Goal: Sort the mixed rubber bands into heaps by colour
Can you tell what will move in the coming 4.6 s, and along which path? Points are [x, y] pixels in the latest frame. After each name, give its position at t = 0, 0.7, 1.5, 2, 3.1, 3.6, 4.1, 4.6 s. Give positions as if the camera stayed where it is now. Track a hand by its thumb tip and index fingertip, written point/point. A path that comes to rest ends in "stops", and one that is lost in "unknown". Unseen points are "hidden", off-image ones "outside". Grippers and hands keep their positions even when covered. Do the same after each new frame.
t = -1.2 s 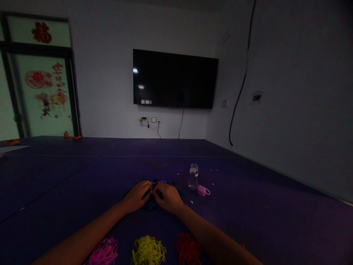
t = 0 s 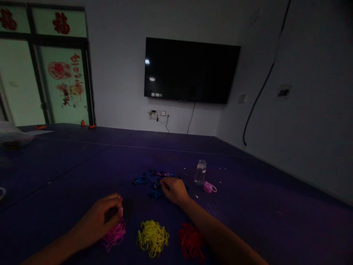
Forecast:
small bunch of pink rubber bands: [121, 212] [114, 218] [115, 219] [115, 219] [113, 219] [114, 216] [116, 216] [118, 214]
left hand: [123, 210]/[120, 218] [113, 210]/[120, 209] [115, 213]/[126, 200] [115, 210]/[124, 192] [113, 209]/[122, 189] [111, 208]/[123, 191] [112, 211]/[124, 192] [113, 214]/[123, 191]
right hand: [162, 184]/[160, 185] [163, 185]/[161, 185] [170, 176]/[168, 177] [172, 176]/[169, 176] [173, 180]/[169, 178] [173, 181]/[169, 179] [173, 181]/[169, 178] [174, 178]/[170, 176]

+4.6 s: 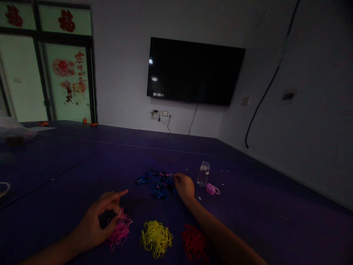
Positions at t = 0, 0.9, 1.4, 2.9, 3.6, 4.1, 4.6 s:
left hand: [116, 213]/[126, 190] [121, 213]/[128, 191] [118, 213]/[128, 194] [156, 180]/[157, 182] [155, 183]/[158, 185] [155, 179]/[156, 182] [157, 183]/[158, 183]
right hand: [176, 178]/[172, 176] [176, 178]/[172, 176] [176, 178]/[172, 176] [177, 180]/[174, 179] [174, 177]/[172, 178] [174, 175]/[170, 175] [169, 178]/[166, 179]

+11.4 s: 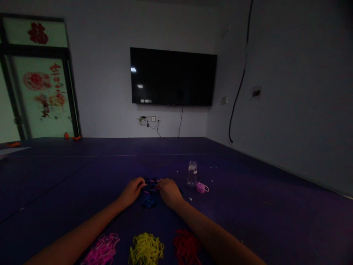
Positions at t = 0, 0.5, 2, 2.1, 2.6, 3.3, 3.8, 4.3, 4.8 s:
left hand: [145, 185]/[145, 189] [146, 191]/[147, 193] [146, 189]/[146, 194] [146, 190]/[145, 195] [144, 189]/[146, 194] [144, 184]/[146, 189] [142, 181]/[147, 181] [142, 182]/[147, 183] [146, 187]/[148, 186]
right hand: [160, 188]/[156, 190] [160, 191]/[155, 191] [159, 191]/[152, 191] [160, 191]/[153, 191] [160, 192]/[154, 191] [153, 197]/[146, 191] [153, 197]/[148, 193] [155, 191]/[151, 188] [153, 194]/[147, 188]

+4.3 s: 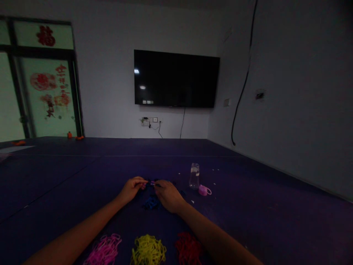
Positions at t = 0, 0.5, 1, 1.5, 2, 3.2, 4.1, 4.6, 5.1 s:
left hand: [143, 183]/[148, 185] [148, 188]/[149, 188] [148, 188]/[147, 193] [149, 191]/[149, 192] [150, 188]/[148, 194] [146, 188]/[149, 188] stops
right hand: [156, 193]/[152, 190] [155, 196]/[149, 189] [154, 197]/[147, 189] [154, 196]/[147, 189] [153, 198]/[146, 191] [151, 199]/[145, 192] [162, 186]/[160, 191] [161, 189]/[161, 195] [159, 189]/[155, 194]

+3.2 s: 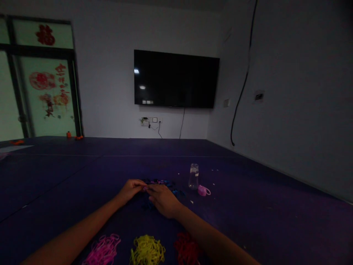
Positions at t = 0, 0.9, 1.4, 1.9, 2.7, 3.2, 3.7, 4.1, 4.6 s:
right hand: [150, 199]/[144, 192] [162, 186]/[159, 191] [161, 189]/[160, 195] [158, 189]/[155, 194] [155, 195]/[152, 197] [158, 190]/[155, 196] [154, 193]/[153, 196] [154, 194]/[153, 197] [152, 198]/[147, 193]

